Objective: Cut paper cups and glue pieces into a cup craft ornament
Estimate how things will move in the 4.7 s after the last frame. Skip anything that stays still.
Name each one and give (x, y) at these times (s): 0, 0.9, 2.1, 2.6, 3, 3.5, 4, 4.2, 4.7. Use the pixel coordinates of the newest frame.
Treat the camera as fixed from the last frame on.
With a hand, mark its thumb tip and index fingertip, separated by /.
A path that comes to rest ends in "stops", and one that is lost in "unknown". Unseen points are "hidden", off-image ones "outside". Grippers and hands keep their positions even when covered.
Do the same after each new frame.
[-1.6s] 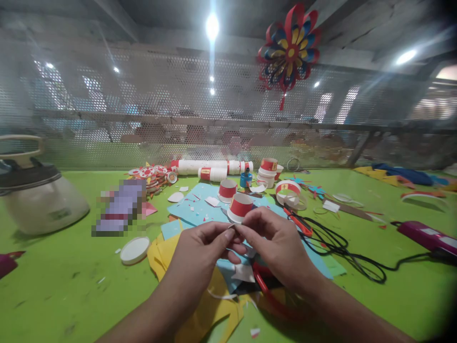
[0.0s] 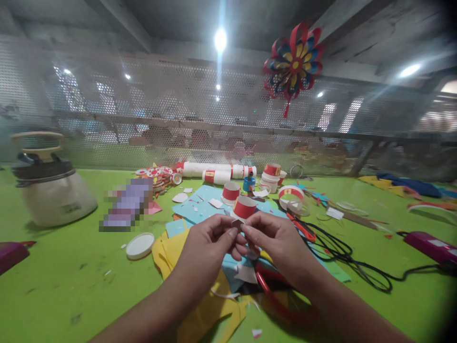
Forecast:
left hand: (246, 230)/(245, 230) (245, 226)/(242, 235) (241, 224)/(238, 235) (241, 224)/(235, 236) (239, 226)/(234, 238) (240, 227)/(235, 240) (241, 227)/(239, 237) stops

